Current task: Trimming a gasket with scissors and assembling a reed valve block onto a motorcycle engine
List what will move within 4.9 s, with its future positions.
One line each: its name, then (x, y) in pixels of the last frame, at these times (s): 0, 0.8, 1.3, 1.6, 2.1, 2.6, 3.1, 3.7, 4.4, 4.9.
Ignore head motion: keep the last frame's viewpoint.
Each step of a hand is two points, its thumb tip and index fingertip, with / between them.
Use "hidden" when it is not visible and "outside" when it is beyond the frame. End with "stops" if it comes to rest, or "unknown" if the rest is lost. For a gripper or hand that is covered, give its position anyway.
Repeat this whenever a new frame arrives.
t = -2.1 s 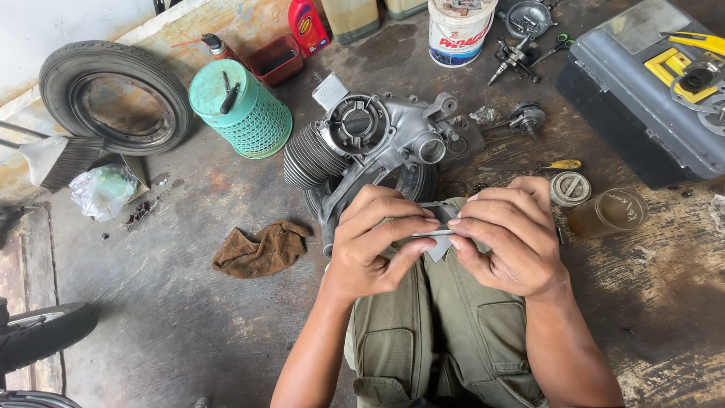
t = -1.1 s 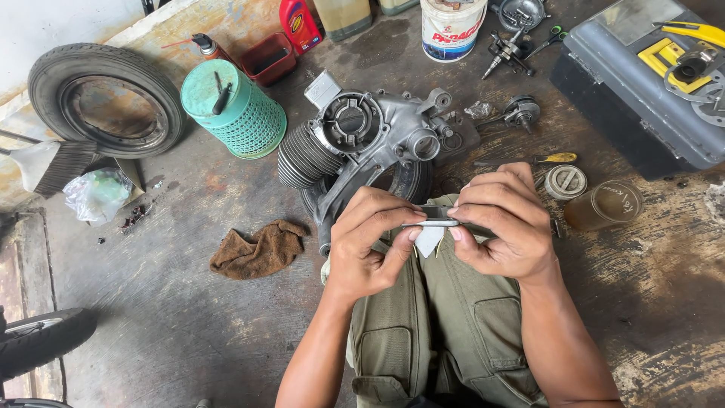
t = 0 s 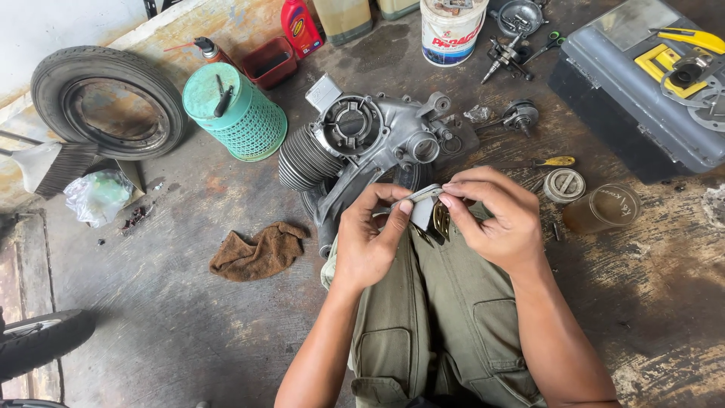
reed valve block: (427, 211) (431, 202) (436, 202) (438, 204) (439, 204) (440, 206) (441, 204) (441, 208) (415, 188) (419, 184)
left hand: (407, 205)/(410, 198) (418, 206)/(421, 185) (421, 193)/(414, 171) (421, 193)/(429, 182) (420, 191)/(429, 174) (422, 196)/(427, 177) (425, 197)/(425, 176) (421, 205)/(420, 170) (413, 215)/(389, 164) (435, 217)/(388, 165)
right hand: (445, 190)/(446, 189) (439, 244)/(439, 177) (419, 230)/(424, 166) (422, 233)/(426, 167) (425, 234)/(428, 167) (426, 238)/(431, 173) (421, 235)/(430, 168) (435, 242)/(431, 170) (439, 213)/(438, 211) (433, 209)/(434, 209)

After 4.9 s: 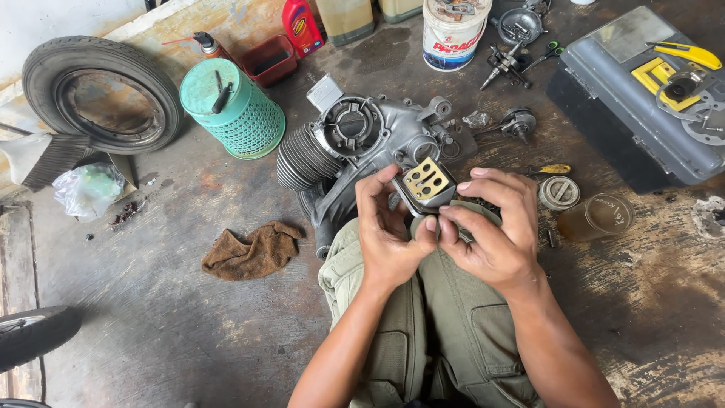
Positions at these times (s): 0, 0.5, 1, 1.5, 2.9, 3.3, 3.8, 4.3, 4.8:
reed valve block: (426, 186) (432, 188) (441, 215) (440, 227) (424, 207) (424, 204) (425, 202) (414, 192) (417, 196)
brown rectangular gasket: (424, 193) (429, 195) (425, 213) (429, 217) (428, 199) (429, 197) (435, 196) (481, 186) (493, 160)
left hand: (441, 219)/(395, 166) (449, 220)/(396, 167) (431, 251)/(395, 178) (409, 248)/(399, 189) (396, 185)/(429, 173) (395, 182)/(428, 167) (397, 180)/(436, 161) (383, 175)/(420, 159) (385, 179)/(419, 161)
right hand: (440, 211)/(441, 211) (449, 206)/(452, 206) (446, 266)/(451, 161) (472, 209)/(447, 190) (460, 201)/(462, 195) (459, 204)/(463, 199) (463, 212)/(463, 206) (526, 210)/(537, 197) (513, 198)/(533, 190)

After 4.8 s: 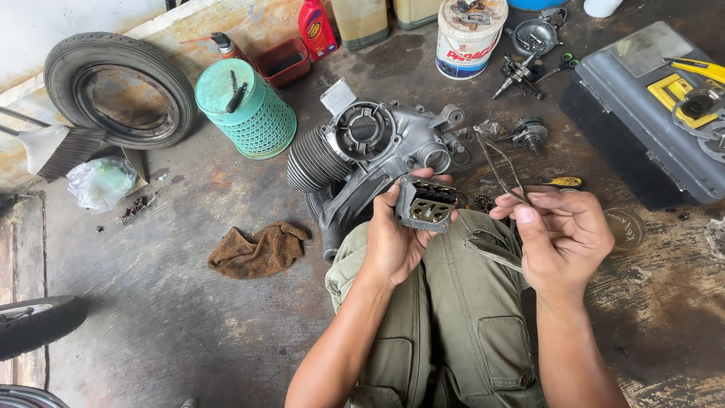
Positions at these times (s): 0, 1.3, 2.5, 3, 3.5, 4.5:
reed valve block: (426, 204) (436, 192) (420, 217) (424, 223) (419, 222) (442, 209)
brown rectangular gasket: (503, 172) (437, 194) (418, 217) (423, 222) (419, 221) (441, 194)
left hand: (395, 186)/(429, 169) (403, 193)/(417, 185) (376, 200)/(431, 170) (402, 212)/(438, 179) (394, 220)/(427, 177) (412, 205)/(406, 202)
right hand: (522, 210)/(543, 203) (457, 222)/(459, 223) (429, 257)/(453, 188) (430, 255)/(430, 193) (453, 223)/(446, 202) (469, 198)/(473, 196)

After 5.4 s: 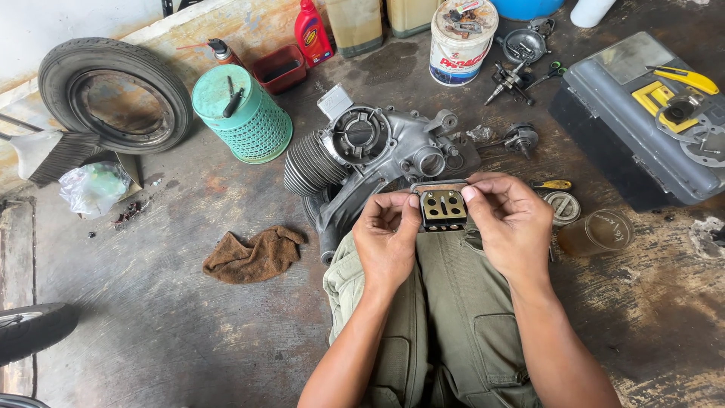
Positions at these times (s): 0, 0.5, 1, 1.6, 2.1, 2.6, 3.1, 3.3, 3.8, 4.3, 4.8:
reed valve block: (443, 205) (441, 204) (434, 192) (442, 178) (439, 178) (442, 177) (444, 180) (442, 180) (441, 192) (440, 218) (447, 218)
brown rectangular gasket: (442, 189) (441, 188) (434, 183) (443, 174) (439, 173) (441, 174) (445, 174) (441, 174) (437, 178) (440, 206) (449, 224)
left hand: (416, 199)/(412, 202) (415, 196)/(411, 199) (405, 184)/(403, 188) (417, 195)/(418, 199) (416, 196)/(416, 201) (406, 196)/(416, 199) (421, 199)/(417, 199) (419, 202)/(414, 204) (408, 195)/(412, 181) (414, 204)/(420, 196) (427, 224)/(433, 215)
right hand: (468, 194)/(474, 194) (470, 193)/(479, 190) (460, 213)/(466, 205) (466, 198)/(470, 195) (467, 197)/(472, 193) (468, 196)/(472, 192) (471, 198)/(476, 196) (468, 199)/(474, 194) (465, 203)/(476, 175) (470, 207)/(469, 187) (469, 221)/(473, 203)

